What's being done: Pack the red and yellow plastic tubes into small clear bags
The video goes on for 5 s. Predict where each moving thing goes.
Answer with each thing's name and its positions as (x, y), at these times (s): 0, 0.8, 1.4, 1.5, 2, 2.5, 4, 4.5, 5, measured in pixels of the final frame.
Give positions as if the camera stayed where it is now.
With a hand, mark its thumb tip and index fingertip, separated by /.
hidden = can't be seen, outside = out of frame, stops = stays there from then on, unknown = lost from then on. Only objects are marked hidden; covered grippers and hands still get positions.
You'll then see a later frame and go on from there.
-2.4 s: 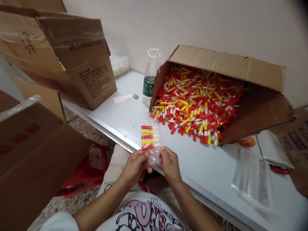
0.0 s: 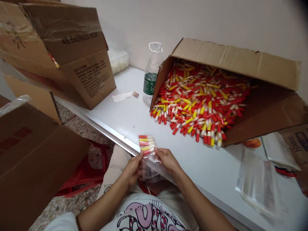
clear bag of red and yellow tubes: (149, 153) (144, 141) (146, 139) (146, 139) (141, 138) (144, 138) (147, 138) (146, 140) (148, 139)
yellow and white tube: hidden hidden hidden hidden hidden hidden (153, 149) (148, 150) (147, 144)
left hand: (147, 152)/(149, 158) (139, 144)/(136, 146) (146, 159)/(146, 150) (141, 157)/(142, 150) (136, 156)/(136, 150) (143, 155)/(142, 149) (153, 157)/(154, 149) (150, 161)/(155, 154) (148, 160)/(147, 149)
right hand: (155, 147)/(157, 158) (156, 142)/(156, 138) (156, 158)/(154, 159) (155, 158)/(153, 158) (155, 122)/(155, 118) (159, 132)/(163, 127) (158, 159)/(154, 157) (151, 152)/(148, 148) (151, 149)/(148, 144)

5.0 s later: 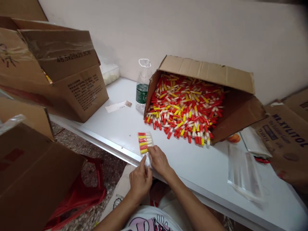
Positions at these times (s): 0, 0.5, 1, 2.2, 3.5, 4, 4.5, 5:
clear bag of red and yellow tubes: (146, 146) (141, 145) (143, 144) (136, 133) (141, 140) (140, 144) (143, 146) (141, 159)
yellow and white tube: (145, 151) (139, 148) (142, 147) (138, 135) (143, 143) (144, 148) (145, 150) (141, 161)
red and white tube: hidden hidden hidden (167, 128) (150, 146) (146, 152) (145, 154) (143, 165)
left hand: (148, 167)/(146, 156) (133, 158)/(134, 150) (138, 159)/(138, 153) (142, 147)/(137, 141) (152, 156)/(151, 146) (150, 160)/(152, 151) (146, 166)/(144, 161) (145, 167)/(145, 173)
right hand: (150, 155)/(146, 150) (151, 129)/(151, 125) (156, 119)/(154, 118) (167, 130)/(165, 125) (154, 152)/(152, 147) (150, 153)/(146, 150) (146, 156)/(146, 155) (153, 154)/(151, 152)

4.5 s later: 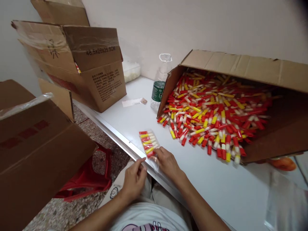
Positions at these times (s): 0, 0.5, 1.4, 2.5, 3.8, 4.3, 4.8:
clear bag of red and yellow tubes: (150, 145) (145, 158) (153, 163) (154, 163) (146, 150) (117, 116) (117, 117)
yellow and white tube: (152, 149) (145, 160) (153, 167) (154, 167) (146, 152) (115, 118) (115, 119)
red and white tube: (151, 154) (146, 164) (152, 172) (154, 172) (146, 157) (114, 121) (114, 122)
left hand: (149, 167)/(149, 160) (148, 167)/(147, 174) (154, 174)/(157, 177) (155, 173)/(156, 179) (146, 157)/(142, 171) (118, 118)/(110, 121) unknown
right hand: (152, 156)/(152, 155) (159, 155)/(157, 153) (160, 150)/(157, 153) (161, 156)/(156, 157) (151, 162)/(150, 167) (179, 160)/(177, 161) (184, 161)/(182, 162)

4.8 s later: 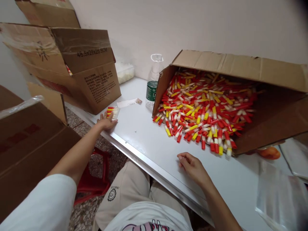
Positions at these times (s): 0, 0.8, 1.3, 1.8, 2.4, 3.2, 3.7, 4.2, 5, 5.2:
small clear plastic bag: hidden (278, 196) (275, 197) (278, 195) (188, 174) (177, 149) (174, 155) (168, 176) (151, 143) (154, 143)
right hand: (180, 157)/(178, 158) (276, 195)/(276, 193) (293, 206)/(300, 205) (289, 195)/(283, 190) (200, 171)/(194, 169) (175, 139)/(173, 147) (177, 136)/(176, 143) (171, 150)/(168, 156) (158, 154)/(158, 146) (156, 164)/(157, 151)

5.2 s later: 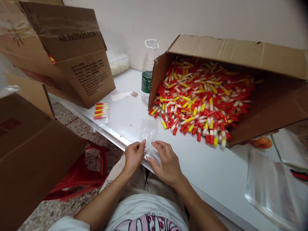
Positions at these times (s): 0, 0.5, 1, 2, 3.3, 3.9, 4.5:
small clear plastic bag: (149, 136) (144, 134) (141, 129) (141, 131) (146, 133) (145, 133) (141, 131)
red and white tube: hidden hidden hidden hidden (151, 145) (147, 142) (142, 136)
left hand: (146, 140)/(145, 151) (142, 147)/(139, 138) (144, 147)/(143, 137) (135, 144)/(135, 138) (151, 152)/(152, 144) (147, 154)/(149, 145) (140, 150)/(142, 143)
right hand: (151, 156)/(152, 143) (151, 143)/(149, 144) (147, 139)/(147, 142) (165, 117)/(164, 114) (155, 150)/(154, 142) (149, 144)/(152, 143) (151, 141)/(148, 134)

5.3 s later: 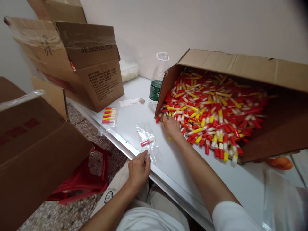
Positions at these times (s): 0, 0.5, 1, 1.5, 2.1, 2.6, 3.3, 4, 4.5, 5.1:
small clear plastic bag: (148, 141) (147, 140) (154, 143) (149, 144) (148, 142) (148, 140) (155, 142) (150, 141) stops
red and white tube: (147, 142) (147, 142) (153, 144) (151, 147) (150, 145) (147, 141) (155, 143) (150, 143) (147, 140) (148, 139)
yellow and white tube: (164, 127) (165, 132) (164, 159) (158, 152) (150, 148) (147, 145) (156, 147) (151, 146) (148, 144) (149, 143)
red and white tube: (158, 119) (158, 119) (158, 119) (158, 119) (158, 119) (158, 117) (162, 154) (150, 150) (149, 148) (150, 147)
left hand: (148, 156)/(147, 151) (148, 155)/(147, 150) (155, 158)/(154, 151) (157, 163)/(158, 155) (151, 166)/(155, 154) (146, 159)/(146, 151) (156, 161)/(157, 153) (150, 162)/(152, 152) (149, 158)/(149, 151) (151, 157)/(150, 151)
right hand: (164, 123)/(164, 117) (165, 133)/(163, 130) (167, 171)/(162, 168) (161, 157)/(160, 150) (151, 150)/(155, 147) (155, 124)/(155, 122) (165, 167)/(158, 160) (159, 156)/(155, 148) (165, 134)/(164, 133) (172, 146)/(172, 140)

